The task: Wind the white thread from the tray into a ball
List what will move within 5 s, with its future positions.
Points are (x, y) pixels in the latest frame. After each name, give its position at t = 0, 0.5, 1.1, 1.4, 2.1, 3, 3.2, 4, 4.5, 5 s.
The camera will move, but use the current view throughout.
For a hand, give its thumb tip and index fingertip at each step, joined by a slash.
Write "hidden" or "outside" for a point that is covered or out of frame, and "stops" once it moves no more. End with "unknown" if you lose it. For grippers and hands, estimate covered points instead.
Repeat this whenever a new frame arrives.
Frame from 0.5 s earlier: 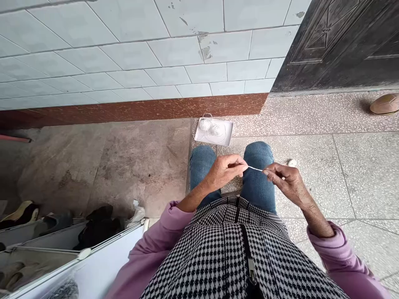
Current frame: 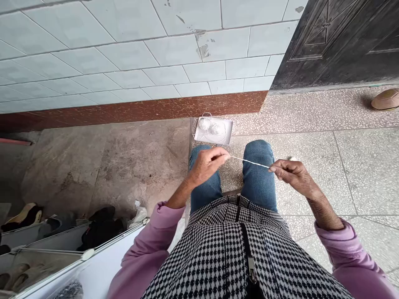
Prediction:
white thread: (249, 162) (260, 166) (256, 154) (266, 142) (237, 159) (248, 145) (253, 165) (258, 163) (251, 173) (247, 159)
left hand: (228, 158)/(229, 162) (249, 166)/(254, 159) (204, 152)/(203, 157) (186, 148)/(187, 153) (211, 157)/(210, 163) (204, 153)/(207, 153) (233, 158)/(240, 153) (250, 168)/(252, 170) (242, 169)/(243, 171) (189, 154)/(192, 156)
right hand: (270, 170)/(270, 176) (269, 170)/(272, 177) (316, 159)/(316, 163) (354, 136)/(354, 142) (261, 160)/(262, 166) (293, 142)/(291, 146) (272, 164)/(270, 169) (259, 166)/(262, 173) (262, 176)/(261, 182) (309, 162)/(309, 167)

